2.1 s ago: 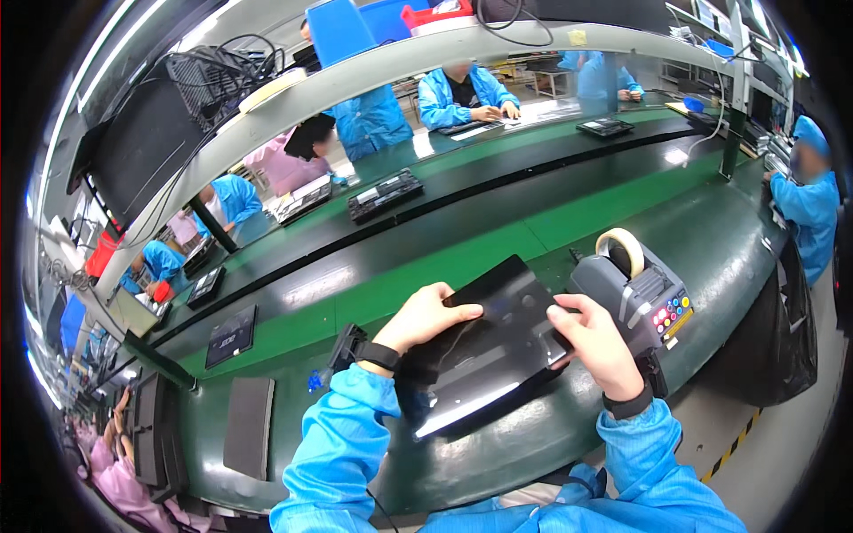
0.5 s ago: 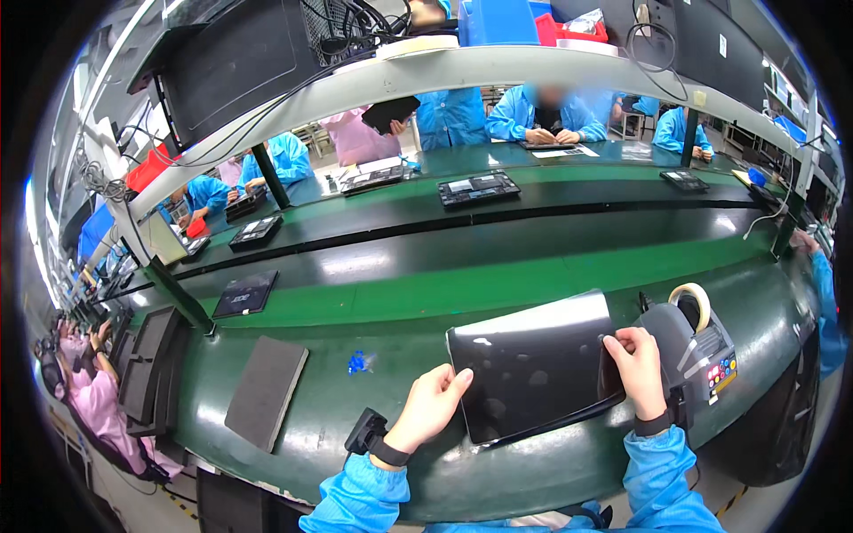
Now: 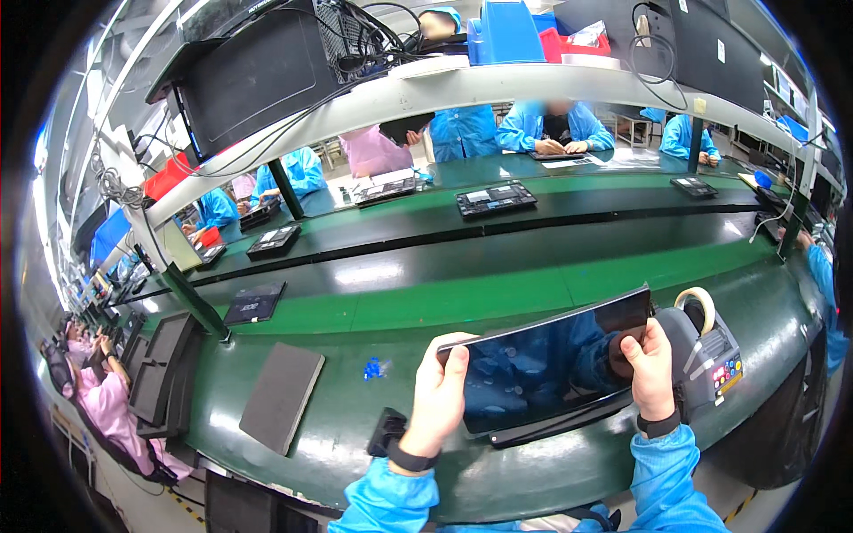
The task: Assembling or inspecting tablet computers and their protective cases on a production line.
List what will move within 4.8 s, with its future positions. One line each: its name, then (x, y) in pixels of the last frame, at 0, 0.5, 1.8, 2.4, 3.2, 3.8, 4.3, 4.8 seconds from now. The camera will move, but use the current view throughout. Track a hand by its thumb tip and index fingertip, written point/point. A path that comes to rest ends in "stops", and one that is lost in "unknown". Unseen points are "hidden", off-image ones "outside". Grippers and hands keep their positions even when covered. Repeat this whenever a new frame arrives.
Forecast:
black Acer tablet: (549, 365) (548, 348) (525, 399) (533, 384) (552, 337) (551, 412) (572, 426) (558, 412)
small strip of tape: hidden hidden hidden (491, 351) (469, 333) (494, 471) (514, 483) (505, 476)
left hand: (468, 348)/(471, 337) (431, 348)/(425, 345) (470, 362)/(460, 353) (471, 358)/(459, 350) (448, 349)/(450, 347) (505, 366)/(510, 354) (510, 378)/(510, 366) (490, 367)/(495, 352)
right hand: (626, 336)/(630, 329) (699, 397)/(702, 382) (502, 353)/(499, 338) (505, 365)/(514, 347) (600, 365)/(599, 345) (588, 389)/(580, 388) (632, 388)/(633, 368) (724, 400)/(714, 407)

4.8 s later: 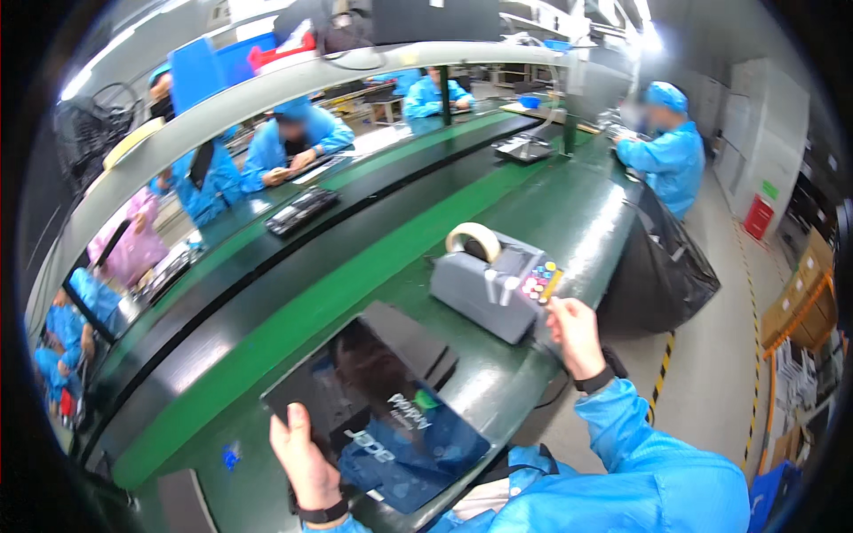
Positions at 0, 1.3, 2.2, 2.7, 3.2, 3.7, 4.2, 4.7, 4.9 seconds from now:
black Acer tablet: (377, 413) (369, 417) (367, 417) (281, 359) (243, 342) (182, 377) stops
stack of dark foam pads: (413, 344) (413, 344) (413, 344) (413, 344) (360, 391) (361, 385) (352, 401) (356, 402) (169, 471)
small strip of tape: (376, 494) (390, 500) (382, 497) (307, 417) (269, 361) (254, 364) stops
small strip of tape: (546, 305) (397, 348) (388, 352) (338, 301) hidden hidden hidden hidden hidden
left hand: (295, 406)/(295, 389) (305, 405)/(303, 389) (294, 409)/(293, 389) (215, 376)/(225, 361) (210, 367)/(212, 360) (305, 405)/(316, 405) (337, 463)/(265, 439) (346, 456)/(289, 451) outside/(193, 516)
right hand: (559, 300)/(553, 312) (395, 341)/(398, 355) (396, 353)/(391, 344) (416, 291)/(400, 299) (404, 345)/(414, 321) (402, 336)/(413, 321) (410, 362)/(387, 300) (413, 338)/(397, 311) (433, 294)/(419, 289)

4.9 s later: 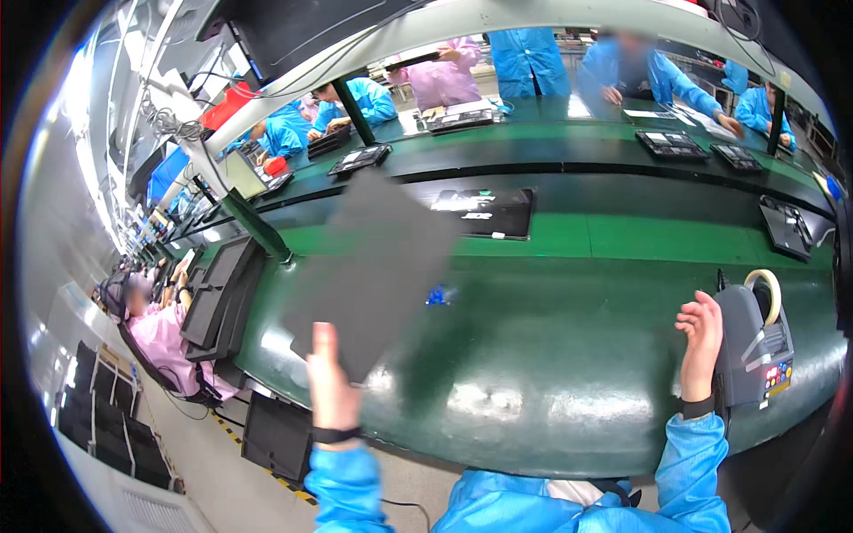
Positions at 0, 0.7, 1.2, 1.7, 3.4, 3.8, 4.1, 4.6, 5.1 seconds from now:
stack of dark foam pads: (371, 273) (319, 311) (320, 312) (319, 313) (323, 301) stops
left hand: (321, 324)/(350, 317) (271, 337)/(289, 336) (273, 342)/(292, 340) (272, 344)/(291, 341) unknown
right hand: (710, 307)/(701, 291) (678, 315)/(671, 310) (681, 314)/(673, 312) (680, 313)/(671, 312) (726, 234)/(716, 237) (713, 242)/(701, 241) (725, 231)/(710, 230) (736, 235)/(718, 230) (752, 248)/(727, 238)

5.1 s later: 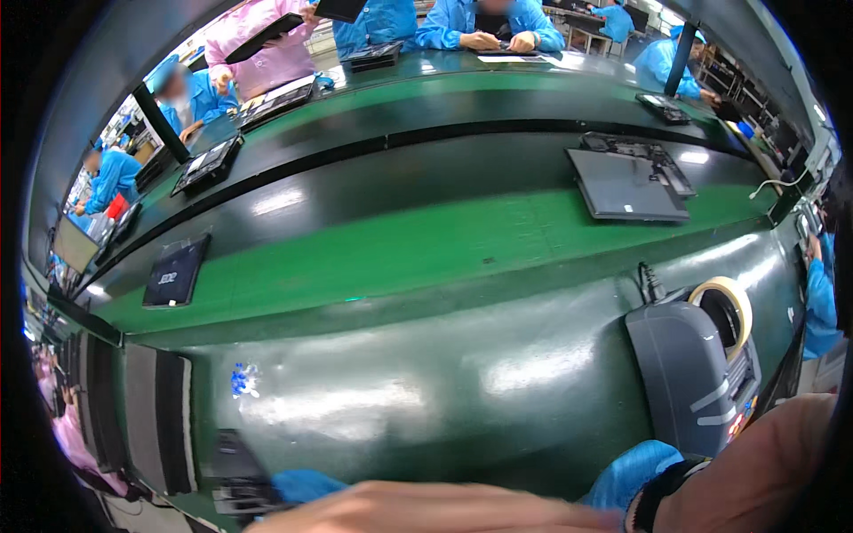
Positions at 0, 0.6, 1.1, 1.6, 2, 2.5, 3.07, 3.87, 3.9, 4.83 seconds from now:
silver-backed screen panel: (624, 187) (624, 187) (624, 187) (624, 187) (624, 187) (624, 187) (624, 187) (624, 187) (624, 187) (453, 208)
tablet case with circuit boards: (644, 155) (644, 155) (644, 155) (644, 155) (644, 155) (644, 155) (644, 155) (644, 155) (644, 155) (514, 160)

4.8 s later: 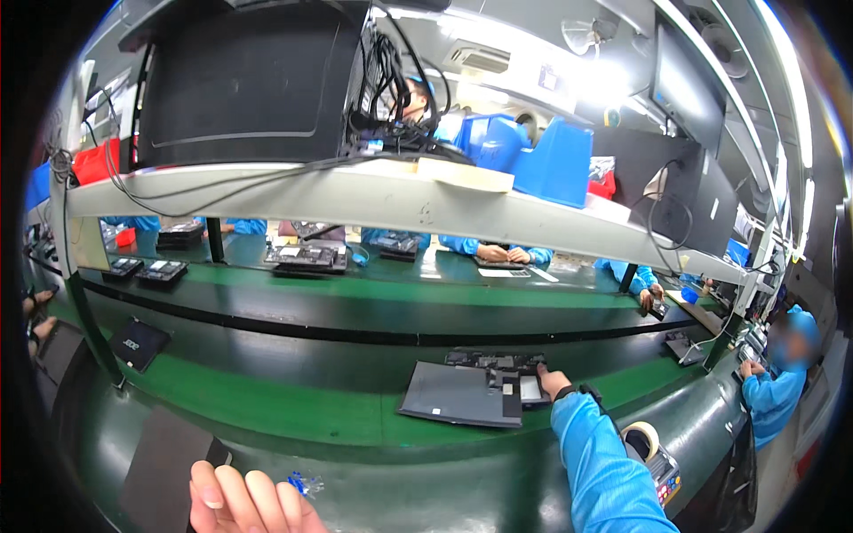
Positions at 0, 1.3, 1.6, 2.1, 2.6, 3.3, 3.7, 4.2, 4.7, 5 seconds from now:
silver-backed screen panel: (460, 394) outside outside outside outside outside outside outside outside (415, 530)
tablet case with circuit boards: (504, 365) (488, 478) stops
left hand: (196, 488)/(218, 522) outside outside/(347, 530) (406, 504)/(399, 510) (421, 502)/(406, 503) (418, 502)/(413, 499) (295, 472)/(286, 468) (300, 470)/(291, 462) (306, 487)/(284, 469) (325, 504)/(318, 487)
right hand: (537, 362)/(544, 377) (543, 500)/(549, 493) (507, 503)/(498, 505) (507, 507)/(501, 508) (508, 507)/(503, 509) (512, 506)/(506, 506) (512, 504)/(506, 504) (514, 505)/(507, 504) (514, 503)/(506, 503) (505, 504)/(488, 510)

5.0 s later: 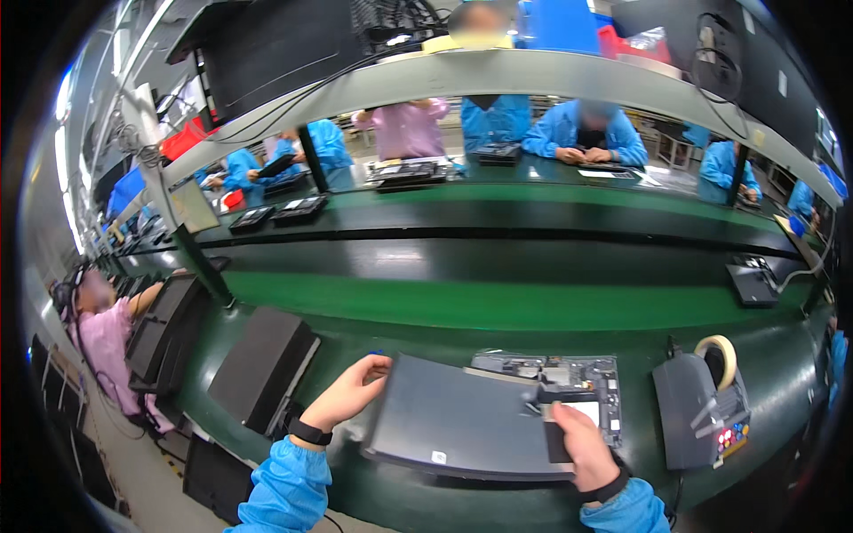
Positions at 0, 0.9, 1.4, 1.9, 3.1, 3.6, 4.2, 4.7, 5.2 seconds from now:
silver-backed screen panel: (467, 420) (551, 395) (542, 398) (540, 401) (554, 381) (562, 389) (549, 375) (535, 386) (532, 388)
small strip of tape: hidden hidden hidden hidden hidden hidden (709, 460) (589, 410) (516, 343)
left hand: (383, 378)/(383, 364) (557, 365)/(530, 358) (462, 383)/(455, 402) (475, 396)/(461, 407) (481, 355)/(482, 352) (490, 354)/(480, 335) (464, 345)/(458, 328) (479, 353)/(471, 336) (489, 353)/(482, 337)
right hand: (557, 404)/(540, 409) (629, 385)/(613, 392) (615, 389)/(606, 403) (612, 390)/(628, 385) (632, 355)/(628, 359) (635, 368)/(633, 379) (715, 463)/(707, 464) (610, 420)/(620, 406) (528, 340)/(544, 327)

